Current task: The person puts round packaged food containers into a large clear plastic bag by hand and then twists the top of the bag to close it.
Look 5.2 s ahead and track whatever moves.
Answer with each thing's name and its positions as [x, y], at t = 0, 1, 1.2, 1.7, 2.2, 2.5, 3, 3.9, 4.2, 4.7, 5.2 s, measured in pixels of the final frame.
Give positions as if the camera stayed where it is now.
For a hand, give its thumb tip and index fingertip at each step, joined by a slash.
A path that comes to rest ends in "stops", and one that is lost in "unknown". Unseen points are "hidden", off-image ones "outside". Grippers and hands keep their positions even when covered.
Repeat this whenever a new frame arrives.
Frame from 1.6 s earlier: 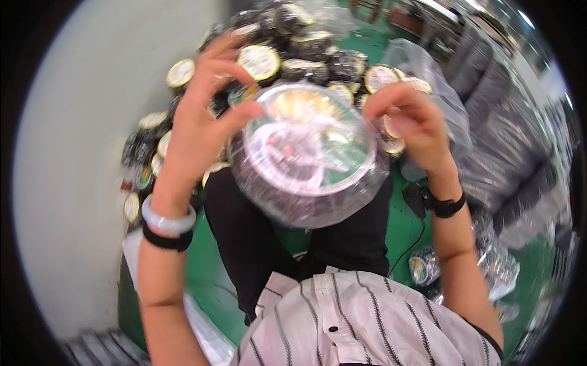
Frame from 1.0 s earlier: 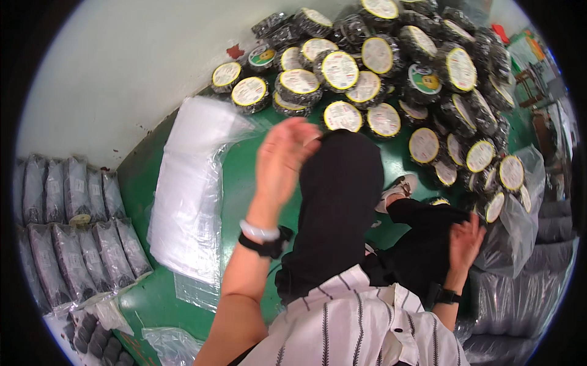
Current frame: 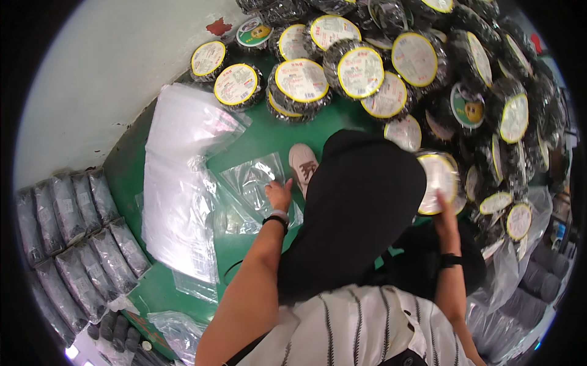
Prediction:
long clear plastic bag: [255, 188] [380, 192] [312, 170] [443, 294] [421, 222] [401, 207] [393, 188] [401, 213] [410, 215] [408, 234] [406, 237]
round seaweed pack, yellow-rimmed label: [436, 183] [479, 314] [360, 297] [469, 308] [415, 233] [406, 211] hidden hidden [402, 192] [424, 207] hidden
round seaweed pack, yellow-rimmed label: [444, 172] [444, 172] [444, 172] [444, 172] [444, 172] [444, 172] [423, 214] [400, 223] [401, 211] [406, 217] hidden
round seaweed pack, yellow-rimmed label: [403, 134] [403, 134] [403, 134] [403, 134] [403, 134] [403, 134] [403, 134] [422, 150] [419, 238] [409, 248] [410, 246]
round seaweed pack, yellow-rimmed label: hidden hidden hidden hidden hidden hidden hidden hidden hidden [461, 168] [490, 177]
left hand: [288, 182]/[276, 182] [295, 270]/[318, 254] [195, 255]/[198, 251] [423, 285]/[420, 293] [392, 288]/[393, 279] [395, 219]/[394, 224] [391, 195]/[391, 205] [382, 199]/[385, 203] [398, 289]/[414, 261] [397, 245]/[393, 245] [399, 209]/[404, 214]
right hand: [440, 192]/[435, 185] [467, 296]/[465, 273] [371, 284]/[367, 253] [468, 311]/[471, 290] [422, 231]/[415, 218] [399, 228]/[403, 217] [439, 211]/[436, 201] [432, 154]/[438, 145] [429, 239]/[419, 231] [451, 187]/[475, 167] [489, 193]/[494, 180]

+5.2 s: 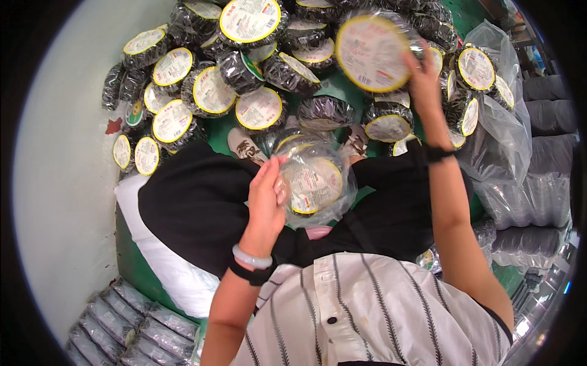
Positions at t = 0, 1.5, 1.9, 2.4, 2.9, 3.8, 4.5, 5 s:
long clear plastic bag: [310, 178] [343, 204] [386, 212] [354, 208] [352, 232] [406, 228] [480, 298] [423, 243]
round seaweed pack, yellow-rimmed label: [315, 185] [336, 193] hidden hidden hidden hidden hidden hidden
round seaweed pack, yellow-rimmed label: [376, 53] [347, 209] hidden hidden hidden hidden hidden hidden
round seaweed pack, yellow-rimmed label: [326, 113] [382, 239] [400, 225] [348, 212] [356, 247] hidden hidden hidden
round seaweed pack, yellow-rimmed label: [387, 123] [387, 123] [387, 123] [406, 64] [375, 244] [363, 207] hidden hidden
round seaweed pack, yellow-rimmed label: hidden [459, 142] [459, 142] [459, 142] [459, 142] [453, 138] [483, 210] [415, 265]
left hand: [276, 160]/[287, 160] [354, 302]/[356, 248] [360, 232]/[341, 152] [267, 177]/[290, 178] [337, 304]/[335, 303] [326, 178]/[345, 193] [446, 321]/[439, 316] [256, 308]/[305, 230]
right hand: [387, 68]/[389, 52] [397, 228]/[386, 212] [436, 211]/[418, 208] [424, 79]/[435, 65] [414, 258]/[404, 232] [457, 147]/[464, 148] [491, 221]/[516, 202] [467, 114]/[453, 113]

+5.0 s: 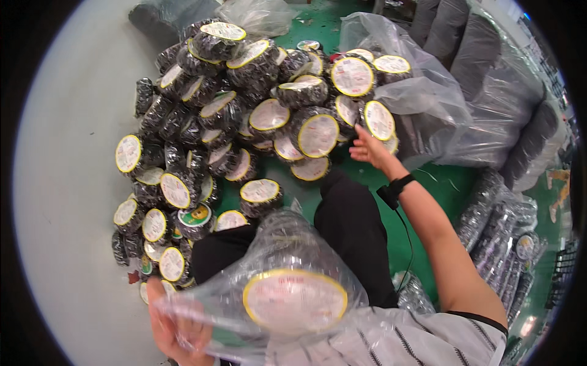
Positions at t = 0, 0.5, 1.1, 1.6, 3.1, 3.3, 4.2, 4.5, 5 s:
long clear plastic bag: [284, 284] [264, 286] [237, 303] [316, 323] outside outside outside [211, 316] [172, 297]
round seaweed pack, yellow-rimmed label: [295, 300] [284, 299] [259, 296] hidden hidden hidden hidden hidden hidden
round seaweed pack, yellow-rimmed label: [315, 134] [281, 155] [198, 84] [321, 335] outside outside hidden hidden hidden
round seaweed pack, yellow-rimmed label: hidden hidden hidden hidden [341, 110] [431, 169] outside outside [171, 296]
round seaweed pack, green label: hidden hidden hidden hidden hidden hidden [333, 287] [270, 189] [268, 124]
left hand: [149, 307]/[155, 289] [149, 315]/[156, 311] [140, 258]/[146, 250] [291, 365]/[301, 361] [129, 346]/[109, 294] outside/[198, 349] unknown
right hand: [354, 129]/[354, 134] [292, 145]/[310, 123] [287, 88]/[259, 77] [356, 299]/[361, 258] [415, 141]/[379, 109] [528, 244]/[468, 165] [294, 276]/[232, 284] [287, 194]/[273, 190] [312, 115]/[311, 94]

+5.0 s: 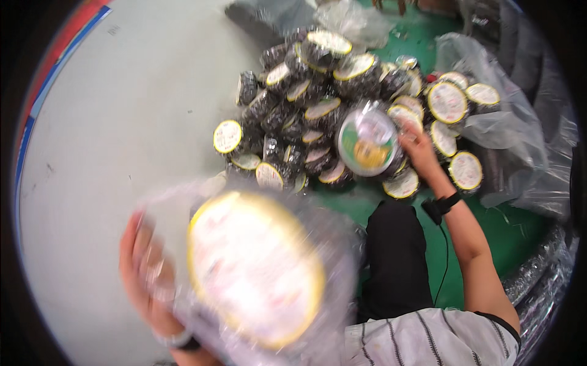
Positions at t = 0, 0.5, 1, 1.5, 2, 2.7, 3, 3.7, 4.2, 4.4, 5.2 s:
long clear plastic bag: [266, 270] outside outside outside outside [356, 316] [345, 343] [321, 365] [337, 354] [339, 351] [349, 339]
round seaweed pack, green label: [369, 139] outside [376, 325] outside [329, 358] [350, 309] [350, 349] outside [342, 360] [342, 359] [346, 342]
left hand: [135, 226]/[147, 206] outside outside outside outside [383, 300]/[374, 296] [254, 320]/[284, 343] outside [327, 341]/[282, 329] [325, 354]/[314, 328] [329, 350]/[330, 365]
right hand: [408, 138]/[409, 117] [439, 361]/[447, 331] outside/[432, 322] outside/[292, 358] outside/[316, 358] [418, 303]/[390, 273] [460, 247]/[429, 293] [290, 339]/[271, 297] [341, 359]/[335, 357] [340, 343]/[354, 359] [349, 327]/[352, 310]

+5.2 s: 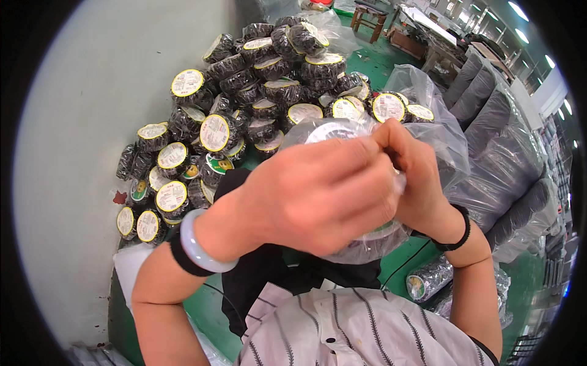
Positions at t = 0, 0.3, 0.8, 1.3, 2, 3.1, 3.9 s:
long clear plastic bag: [353, 197] [350, 219] [362, 221] hidden hidden hidden hidden
long clear plastic bag: hidden hidden [154, 306] [154, 306] [185, 277] [238, 202] [268, 211]
round seaweed pack, green label: [353, 197] [359, 219] [417, 200] hidden hidden hidden hidden
round seaweed pack, green label: hidden hidden hidden [187, 181] [201, 166] [310, 139] [287, 175]
left hand: [362, 167]/[381, 155] [358, 149]/[372, 131] [243, 186]/[251, 180] [167, 231]/[163, 227] [206, 257]/[202, 264] [249, 204]/[253, 202] [304, 201]/[302, 204]
right hand: [368, 153]/[364, 147] [388, 188]/[383, 188] [434, 176]/[423, 172] [377, 180]/[357, 178] [234, 165]/[236, 191] [367, 172]/[353, 168] [304, 208]/[305, 179]

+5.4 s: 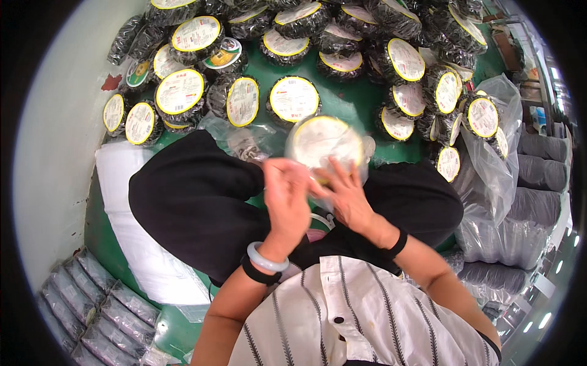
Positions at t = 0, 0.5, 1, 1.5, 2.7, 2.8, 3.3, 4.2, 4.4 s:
long clear plastic bag: [307, 151] [289, 176] [306, 162] [288, 164] [406, 151] [440, 151] [438, 150] [461, 170] [410, 202]
round seaweed pack, green label: hidden hidden [271, 139] hidden hidden hidden hidden hidden [433, 134]
round seaweed pack, green and yellow labels: [326, 149] [295, 169] [278, 147] hidden hidden hidden hidden hidden [451, 160]
round seaweed pack, yellow-rimmed label: [294, 100] [291, 97] [320, 152] [305, 172] hidden hidden hidden hidden [418, 165]
round seaweed pack, yellow-rimmed label: [235, 100] [235, 100] [235, 100] [285, 108] [389, 145] [423, 152] [417, 161] [404, 178] [401, 181]
round seaweed pack, yellow-rimmed label: hidden hidden hidden hidden [459, 109] [399, 220] [438, 145] [465, 173] [407, 212]
round seaweed pack, yellow-rimmed label: hidden hidden hidden hidden [463, 172] [463, 172] [463, 172] [394, 228] [372, 247]
left hand: [301, 173]/[296, 171] [257, 162]/[261, 165] [288, 171]/[292, 181] [285, 149]/[285, 157] [375, 90]/[386, 97] [425, 134]/[423, 136] [423, 171]/[419, 172] [455, 152]/[455, 152] [364, 277]/[369, 265]
right hand: [336, 206]/[326, 197] [312, 104]/[297, 110] [370, 200]/[361, 198] [295, 104]/[285, 78] [484, 127]/[486, 117] [430, 196]/[410, 176] [419, 192]/[430, 171] [468, 205]/[467, 177] [409, 255]/[412, 224]

